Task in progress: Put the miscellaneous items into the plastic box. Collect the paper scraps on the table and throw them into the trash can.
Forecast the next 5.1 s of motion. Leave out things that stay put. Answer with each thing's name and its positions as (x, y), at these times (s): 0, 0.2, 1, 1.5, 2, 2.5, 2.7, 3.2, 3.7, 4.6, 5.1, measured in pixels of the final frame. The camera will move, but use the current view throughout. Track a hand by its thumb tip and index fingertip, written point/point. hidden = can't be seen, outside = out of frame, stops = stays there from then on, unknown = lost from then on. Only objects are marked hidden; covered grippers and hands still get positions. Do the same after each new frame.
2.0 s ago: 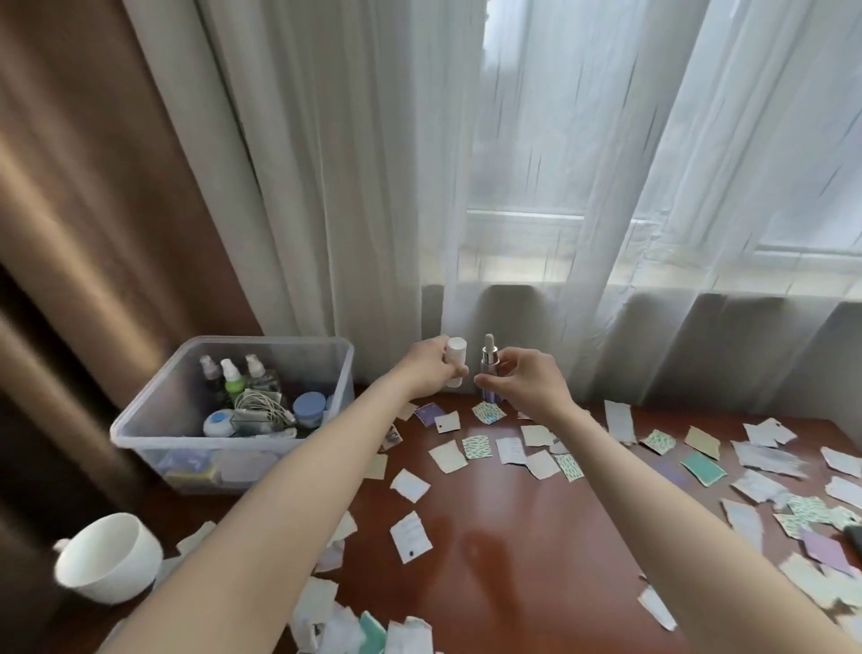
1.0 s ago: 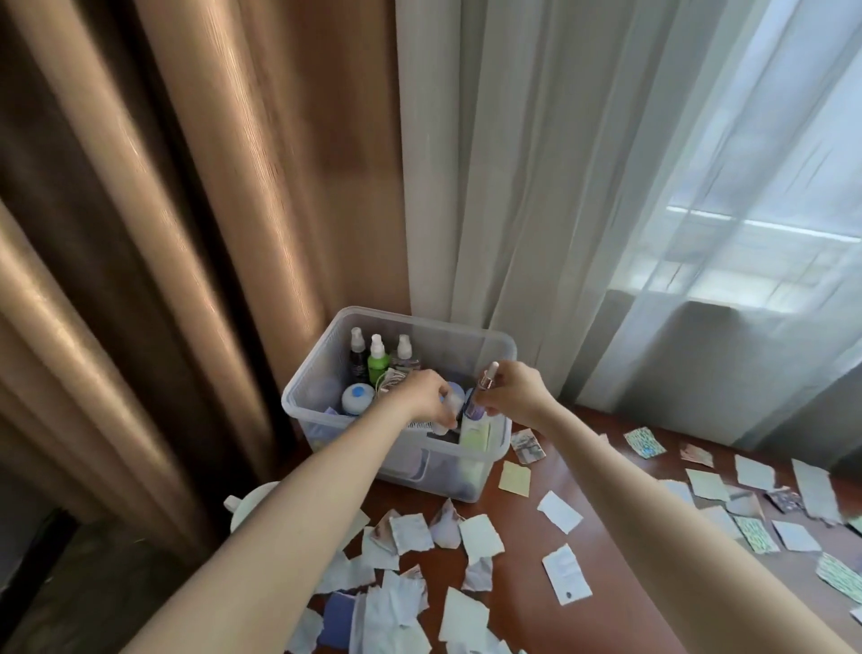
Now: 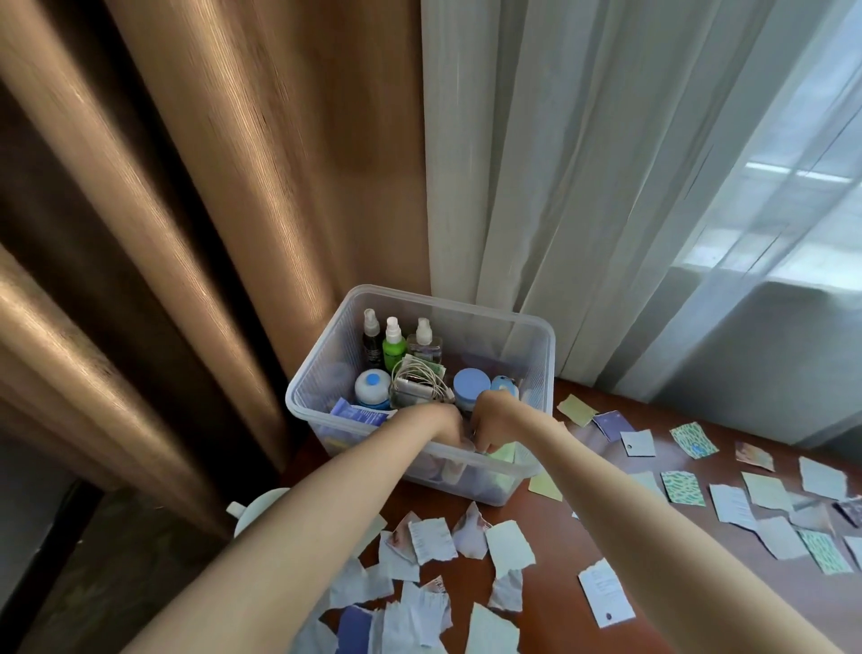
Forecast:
slim clear spray bottle: (481, 442) (480, 448) (476, 473) (477, 478) (477, 478) (477, 478) (477, 478) (477, 478) (477, 478) hidden hidden
right hand: (483, 440)/(487, 440) (478, 446)/(481, 448) (486, 442)/(483, 433) (541, 391)/(525, 385) (652, 471)/(652, 438) (785, 582)/(790, 523) (838, 630)/(835, 559) outside outside outside outside

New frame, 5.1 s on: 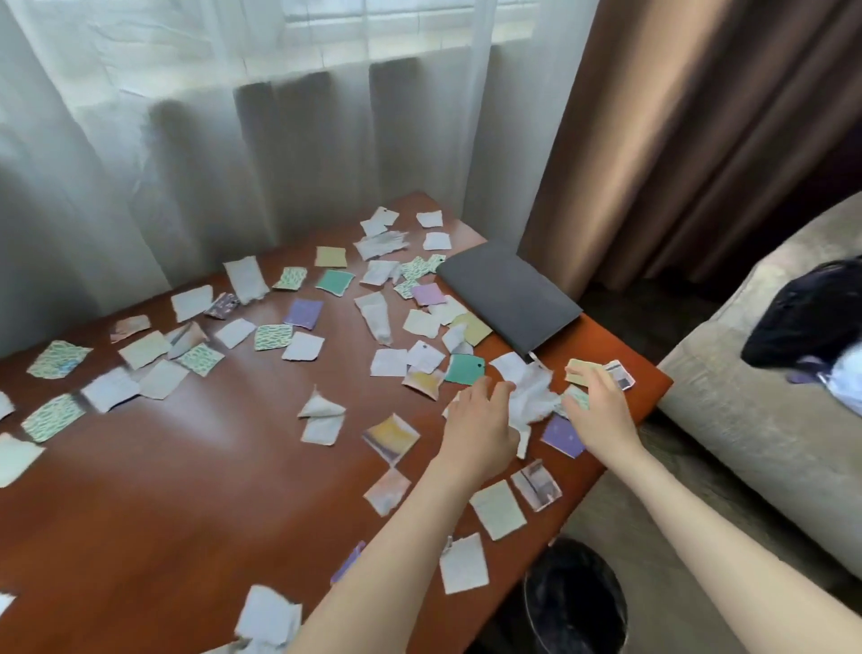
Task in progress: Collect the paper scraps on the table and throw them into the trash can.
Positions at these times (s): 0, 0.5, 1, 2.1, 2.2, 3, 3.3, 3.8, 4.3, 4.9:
bunch of colorful patterned paper scraps: (618, 375) (618, 375) (612, 371) (588, 380) (581, 377) (599, 371) (601, 383) (584, 393) (575, 387) (591, 388)
bunch of crumpled white paper scraps: (533, 398) (534, 397) (534, 397) (539, 381) (543, 385) (560, 421) (566, 424) (563, 422) (568, 425) (563, 417)
left hand: (507, 420)/(512, 377) (565, 398)/(575, 360) (561, 384)/(560, 344) (525, 384)/(527, 352) (532, 388)/(533, 360) (560, 418)/(560, 398) (567, 430)/(552, 403) (561, 423)/(559, 398) (577, 446)/(564, 404) (573, 436)/(553, 412)
right hand: (567, 394)/(564, 369) (607, 378)/(638, 360) (602, 372)/(618, 347) (577, 377)/(580, 369) (569, 378)/(573, 359) (586, 369)/(589, 351) (585, 383)/(587, 364) (569, 404)/(574, 373) (556, 397)/(567, 375) (582, 377)/(581, 372)

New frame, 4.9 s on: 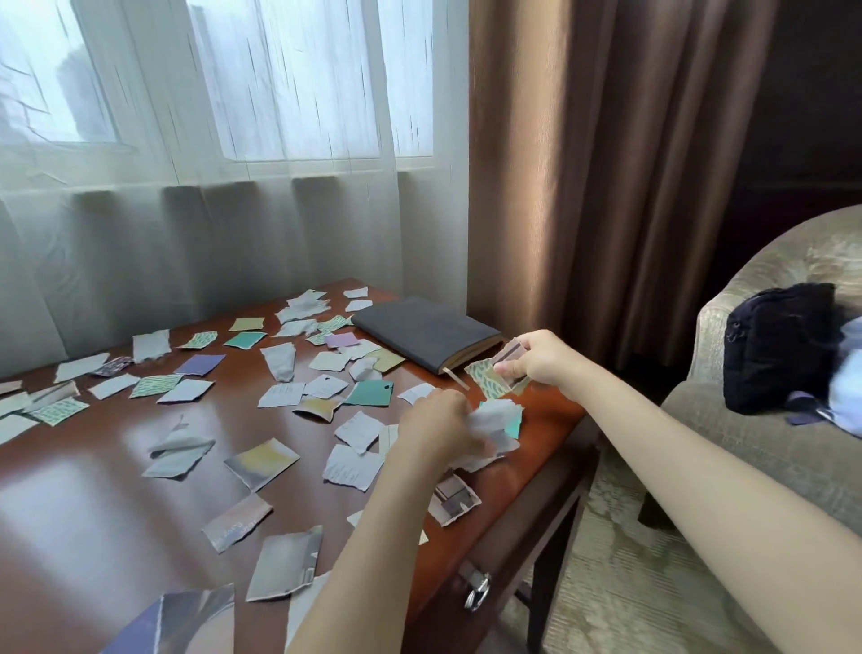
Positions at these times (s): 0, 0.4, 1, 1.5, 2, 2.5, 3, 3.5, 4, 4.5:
bunch of colorful patterned paper scraps: (497, 371) (498, 412) (487, 424) (469, 420) (469, 380) (447, 390) (446, 387) (453, 378) (432, 377) (421, 392)
bunch of crumpled white paper scraps: (488, 429) (414, 383) (420, 422) (412, 437) (397, 405) (366, 448) (384, 452) (372, 405) (378, 409) (362, 395)
left hand: (493, 437)/(471, 420) (426, 392)/(407, 393) (419, 439)/(410, 398) (415, 451)/(412, 405) (411, 409)/(404, 385) (373, 462)/(342, 433) (400, 455)/(374, 418) (391, 411)/(368, 403) (386, 414)/(359, 399) (365, 383)/(347, 380)
right hand: (492, 370)/(493, 368) (490, 417)/(492, 407) (471, 431)/(486, 404) (461, 426)/(465, 403) (460, 378)/(466, 362) (439, 390)/(439, 376) (439, 386)/(442, 373) (444, 376)/(449, 364) (420, 374)/(433, 373) (409, 389)/(426, 381)

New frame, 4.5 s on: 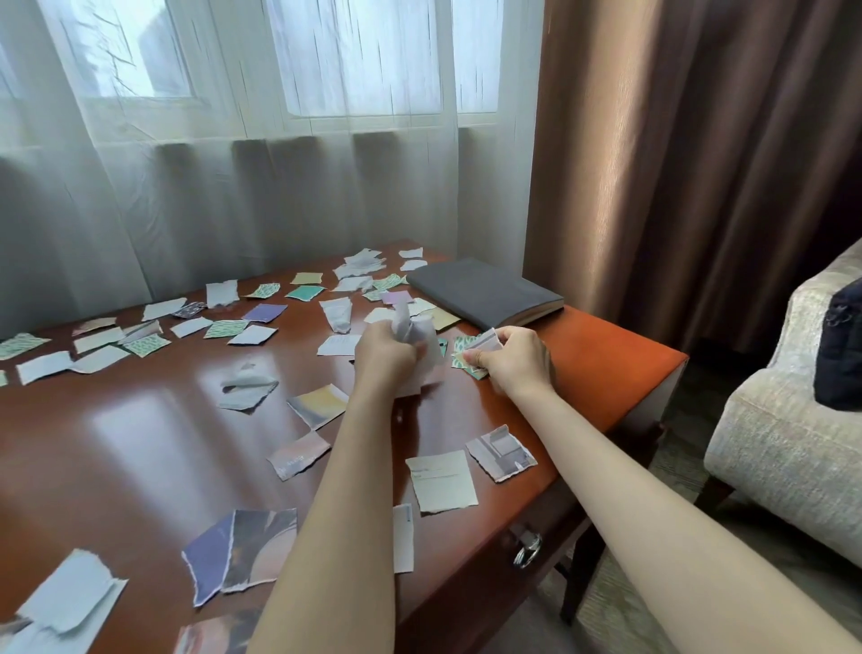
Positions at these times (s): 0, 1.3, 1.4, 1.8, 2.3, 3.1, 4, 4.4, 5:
bunch of colorful patterned paper scraps: (475, 352) (490, 340) (488, 342) (472, 351) (477, 353) (505, 404) (505, 452) (508, 449) (509, 444)
bunch of crumpled white paper scraps: (416, 351) (432, 342) (433, 344) (435, 353) (439, 360) (435, 344) (425, 463) (436, 471) (394, 437)
left hand: (420, 339)/(402, 335) (425, 355)/(412, 345) (428, 355)/(415, 348) (435, 355)/(433, 350) (444, 351)/(432, 329) (447, 336)/(441, 300) (441, 474)/(452, 424) (430, 459)/(433, 435) (418, 434)/(412, 395)
right hand: (464, 348)/(480, 341) (474, 344)/(493, 319) (475, 343)/(490, 320) (470, 353)/(464, 328) (465, 359)/(461, 326) (496, 412)/(499, 377) (505, 451)/(498, 434) (510, 451)/(501, 415) (504, 450)/(496, 407)

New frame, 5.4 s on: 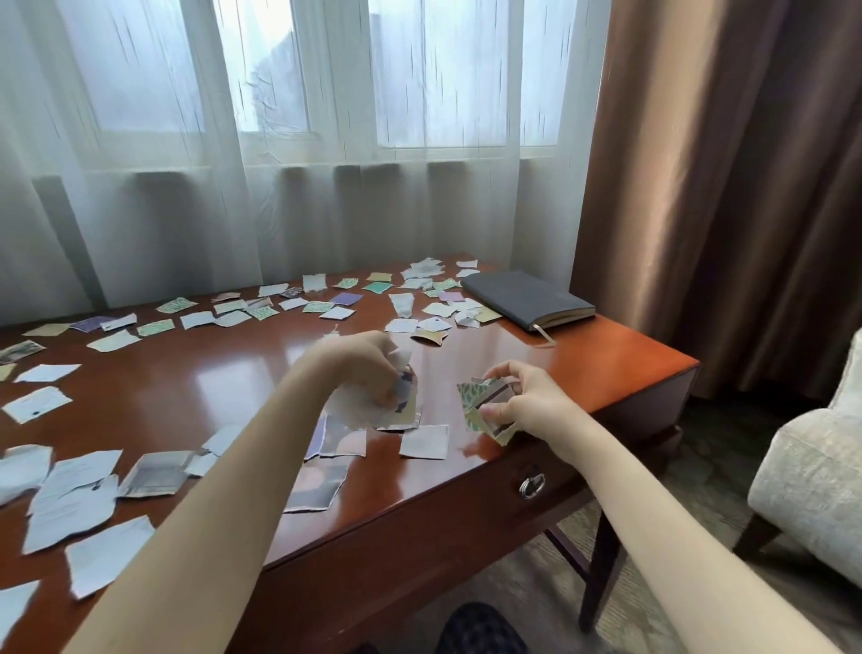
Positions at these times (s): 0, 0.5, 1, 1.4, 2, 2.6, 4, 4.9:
bunch of colorful patterned paper scraps: (488, 406) (461, 420) (436, 443) (432, 453) (498, 410) (608, 417) outside hidden
bunch of crumpled white paper scraps: (384, 396) (396, 407) (394, 403) (392, 403) (420, 379) (577, 395) outside hidden
left hand: (408, 393)/(395, 385) (410, 401)/(392, 397) (405, 398)/(392, 391) (399, 405)/(387, 390) (441, 387)/(435, 369) (603, 398)/(582, 370) outside (645, 541)/(653, 529)
right hand: (479, 412)/(478, 383) (450, 422)/(446, 391) (425, 447)/(412, 414) (424, 454)/(417, 412) (480, 418)/(476, 398) (598, 381)/(575, 373) outside (690, 552)/(679, 539)

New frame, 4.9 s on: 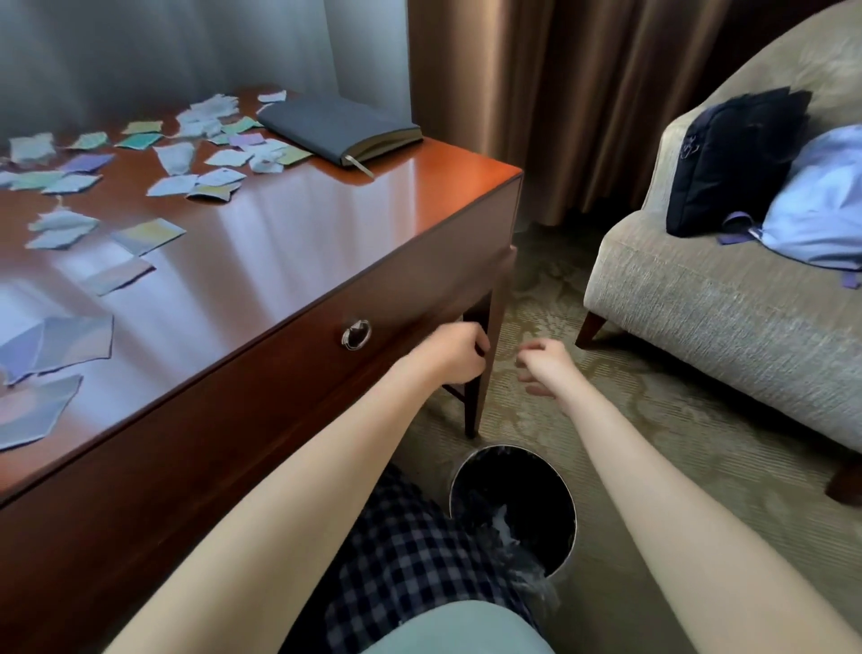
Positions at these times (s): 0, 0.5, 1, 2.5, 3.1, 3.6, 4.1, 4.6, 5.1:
purple paper scraps: (17, 353) (17, 353) (17, 353) (7, 416) (28, 404) (44, 375) (40, 324) (124, 212) (160, 239)
dark photo paper scraps: (74, 341) (74, 341) (74, 341) (92, 294) (61, 281) (94, 272) (125, 310) (226, 181) (234, 152)
yellow and gray paper scrap: (148, 235) (148, 235) (148, 235) (148, 235) (148, 235) (148, 235) (148, 235) (148, 235) (124, 216)
left hand: (477, 356)/(487, 344) (413, 236)/(429, 213) (230, 247)/(255, 227) (17, 432)/(46, 375) (35, 425)/(54, 366) (50, 392)/(62, 334) (42, 336)/(40, 284) (110, 206)/(122, 207) (167, 241)/(147, 226)
right hand: (521, 354)/(515, 346) (467, 261)/(451, 244) (319, 251)/(298, 242) (90, 311)/(98, 285) (68, 279)/(96, 259) (106, 265)/(113, 272) (107, 318)/(123, 271) (232, 184)/(228, 179) (237, 150)/(242, 147)

